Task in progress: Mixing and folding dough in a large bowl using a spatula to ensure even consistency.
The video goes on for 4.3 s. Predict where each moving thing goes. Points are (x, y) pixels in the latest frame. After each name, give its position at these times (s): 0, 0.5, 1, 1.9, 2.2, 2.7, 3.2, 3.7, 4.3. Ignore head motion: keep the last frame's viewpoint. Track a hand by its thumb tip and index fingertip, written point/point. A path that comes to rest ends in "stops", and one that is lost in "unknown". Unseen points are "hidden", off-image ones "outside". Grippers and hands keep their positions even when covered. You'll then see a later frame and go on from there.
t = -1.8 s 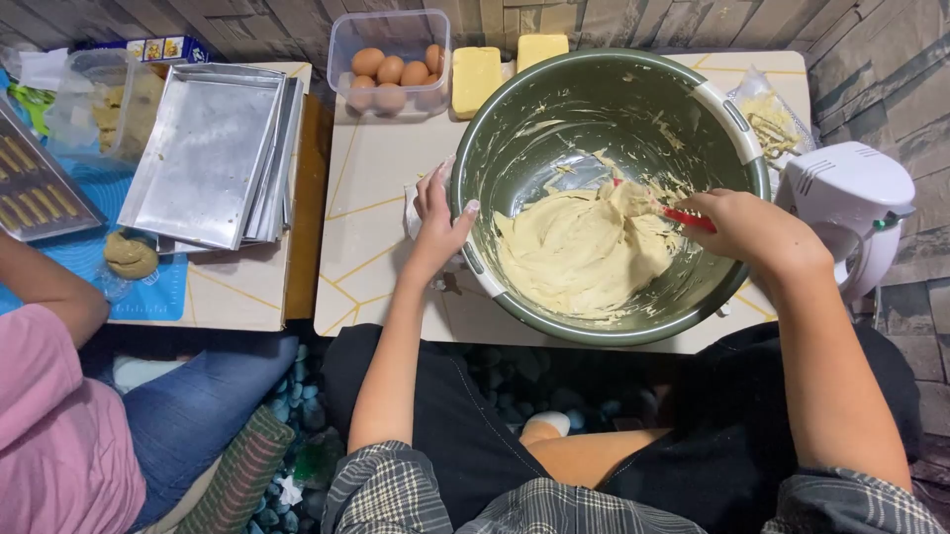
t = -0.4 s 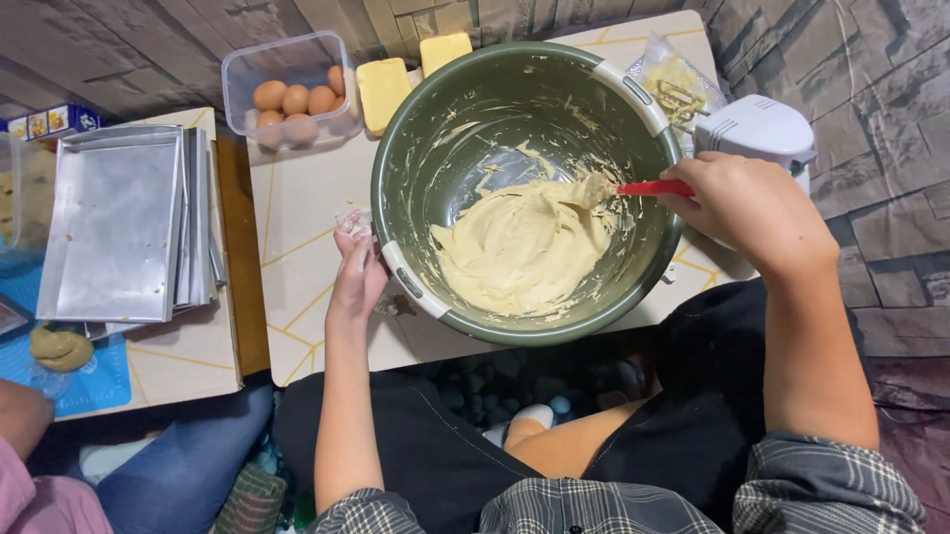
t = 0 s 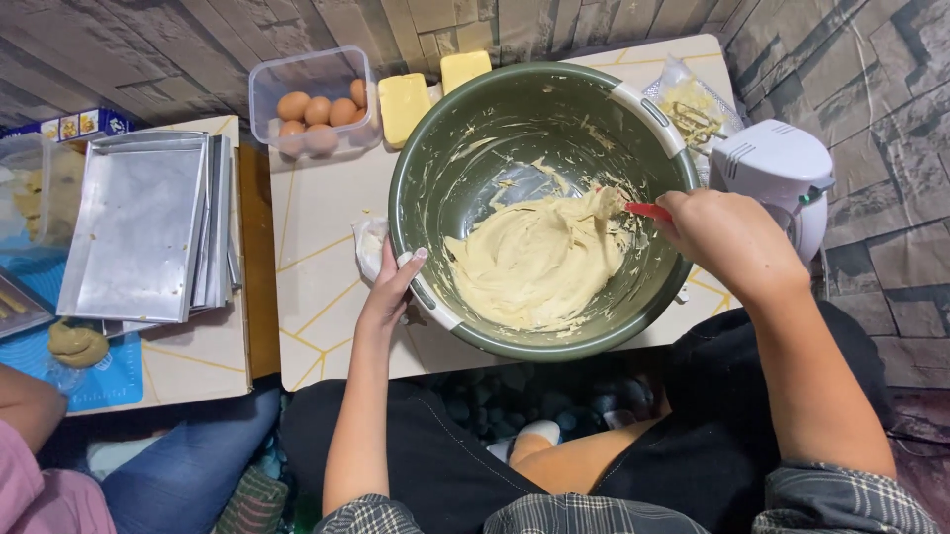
red spatula: (641, 209) (581, 180) (543, 181) (513, 242) (522, 265) (570, 278) (649, 223) (583, 269) (594, 307)
left hand: (423, 254)/(396, 223) (428, 256)/(396, 223) (431, 256)/(398, 220) (432, 255)/(400, 222) (433, 251)/(430, 243) (430, 252)/(427, 243) (431, 251)/(433, 239) stops
right hand: (653, 218)/(687, 228) (608, 206)/(611, 191) (579, 195)/(577, 182) (545, 264)/(535, 246) (568, 291)/(547, 263) (625, 289)/(601, 267) (732, 253)/(698, 230) (649, 293)/(626, 281) (695, 335)/(636, 306)

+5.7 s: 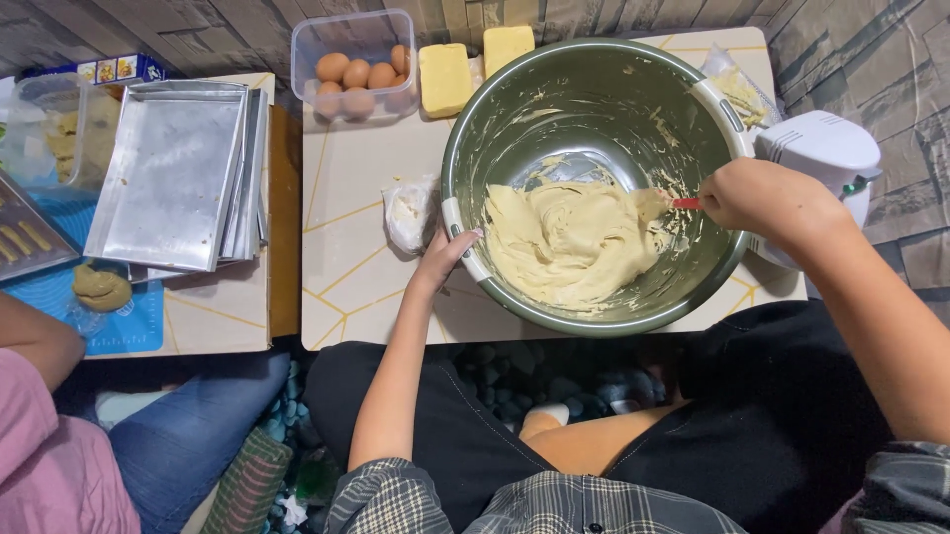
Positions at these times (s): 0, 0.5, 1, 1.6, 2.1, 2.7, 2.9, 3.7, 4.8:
red spatula: (686, 203) (619, 184) (570, 169) (568, 156) (544, 163) (572, 236) (586, 258) (658, 194) (553, 206)
left hand: (477, 232)/(470, 206) (480, 239)/(463, 207) (475, 230)/(464, 204) (475, 219)/(472, 202) (473, 218)/(469, 207) (475, 215)/(462, 186) (474, 218)/(463, 188) (469, 212)/(461, 184) (476, 218)/(465, 190)
right hand: (716, 198)/(740, 217) (647, 186)/(660, 202) (589, 178)/(594, 171) (597, 160)/(593, 157) (542, 163)/(547, 166) (576, 245)/(579, 244) (602, 268)/(604, 262) (679, 198)/(671, 197) (563, 209)/(558, 212)

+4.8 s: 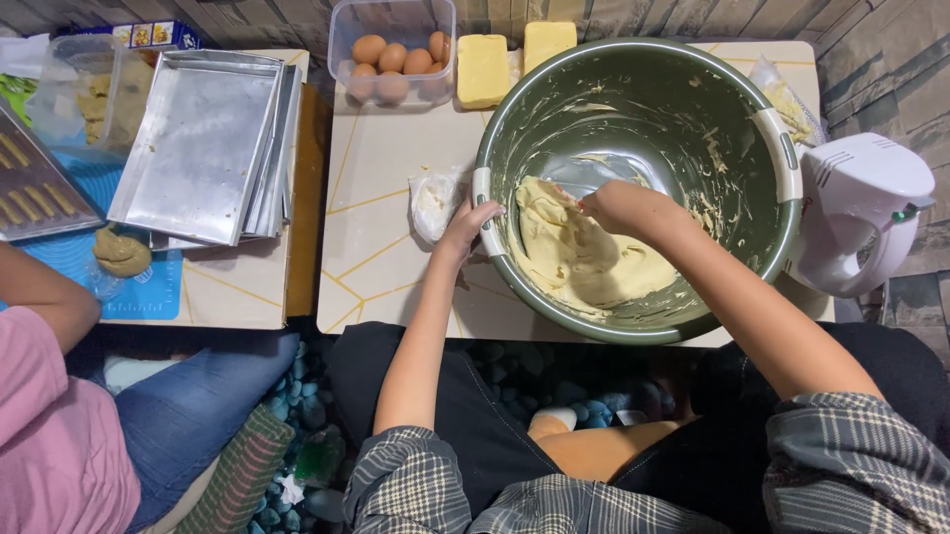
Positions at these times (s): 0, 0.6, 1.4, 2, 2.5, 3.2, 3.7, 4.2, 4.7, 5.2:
red spatula: (582, 208) (593, 264) (729, 232) (741, 203) (723, 245) (670, 288) (624, 286) (591, 254) (609, 214) (662, 216)
left hand: (506, 213)/(497, 183) (504, 214)/(497, 192) (499, 206)/(500, 196) (502, 207)/(496, 211) (505, 212)/(500, 197) stops
right hand: (592, 211)/(586, 215) (618, 274)/(613, 266) (759, 238)/(776, 247) (767, 211)/(763, 222) (743, 253)/(746, 253) (675, 290)/(707, 304) (630, 287)/(654, 306) (597, 250)/(593, 269) (621, 210)/(632, 229) (680, 220)/(693, 224)

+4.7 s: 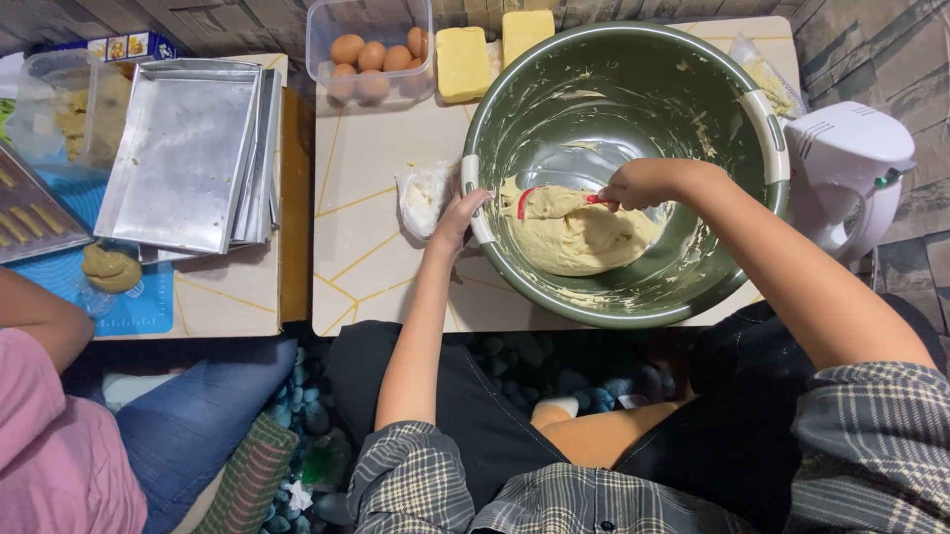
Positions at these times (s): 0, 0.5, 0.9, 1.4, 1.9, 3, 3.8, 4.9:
red spatula: (592, 199) (643, 197) (682, 179) (607, 224) (687, 214) (590, 242) (595, 178) (602, 223)
right hand: (604, 194)/(616, 212) (661, 199)/(675, 202) (716, 184)/(737, 204) (642, 235)/(612, 223) (719, 223)/(745, 221) (634, 244)/(606, 240) (618, 181)/(623, 187) (651, 226)/(640, 221)

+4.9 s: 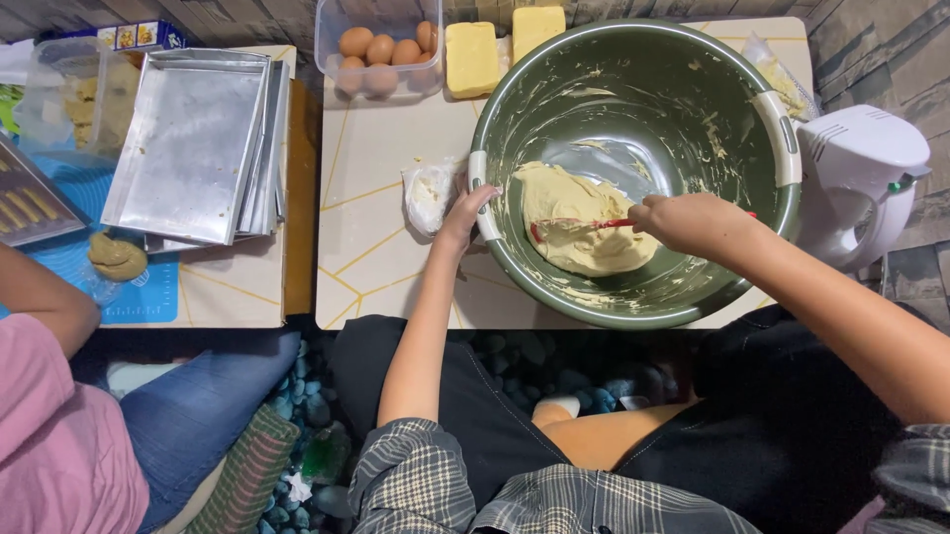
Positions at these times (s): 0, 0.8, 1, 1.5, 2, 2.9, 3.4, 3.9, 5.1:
red spatula: (612, 224) (669, 168) (685, 177) (626, 181) (617, 203) (645, 229) (684, 204) (670, 150) (665, 190)
right hand: (660, 228)/(650, 223) (697, 172)/(706, 175) (721, 191)/(724, 191) (646, 195)/(637, 182) (644, 223)/(632, 208) (691, 255)/(669, 231) (735, 221)/(749, 223) (689, 165)/(708, 178) (720, 194)/(703, 194)

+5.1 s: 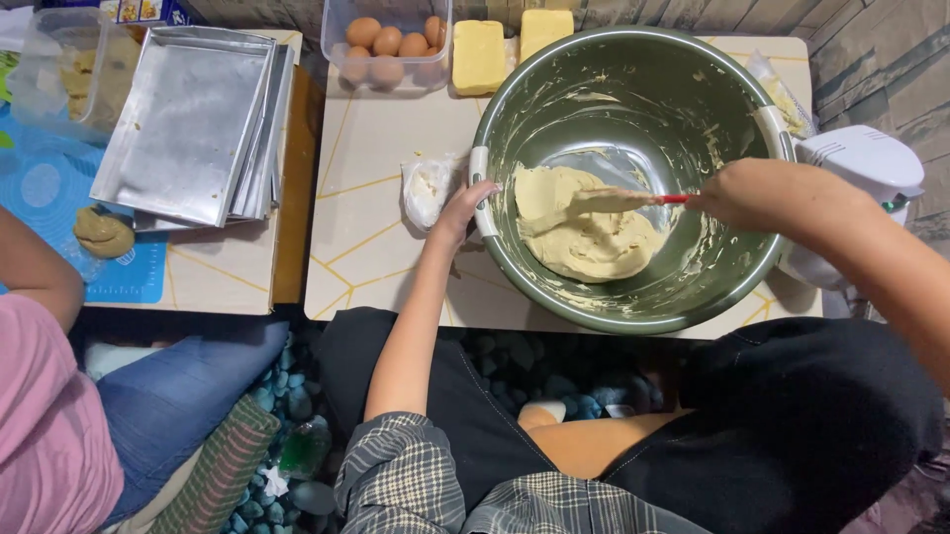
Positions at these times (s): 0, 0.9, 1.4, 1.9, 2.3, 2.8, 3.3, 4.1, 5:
large green mixing bowl: (632, 179) (635, 182) (636, 185) (636, 182) (637, 182) (633, 183) (617, 182) (621, 186) (635, 228)
red spatula: (665, 199) (653, 159) (596, 154) (588, 164) (586, 180) (636, 210) (652, 168) (601, 233) (622, 195)
left hand: (498, 185)/(497, 179) (505, 190)/(498, 181) (503, 189)/(498, 181) (503, 187)/(496, 179) (503, 189)/(497, 182) (501, 188)/(495, 180) (485, 188)/(481, 190) (524, 262)/(517, 264) (537, 162)/(524, 127)
right hand: (718, 206)/(702, 205) (668, 163)/(674, 169) (610, 162)/(615, 160) (594, 170)/(595, 168) (589, 188)/(589, 185) (645, 217)/(648, 213) (680, 191)/(664, 170) (634, 254)/(640, 253) (637, 219)/(635, 210)

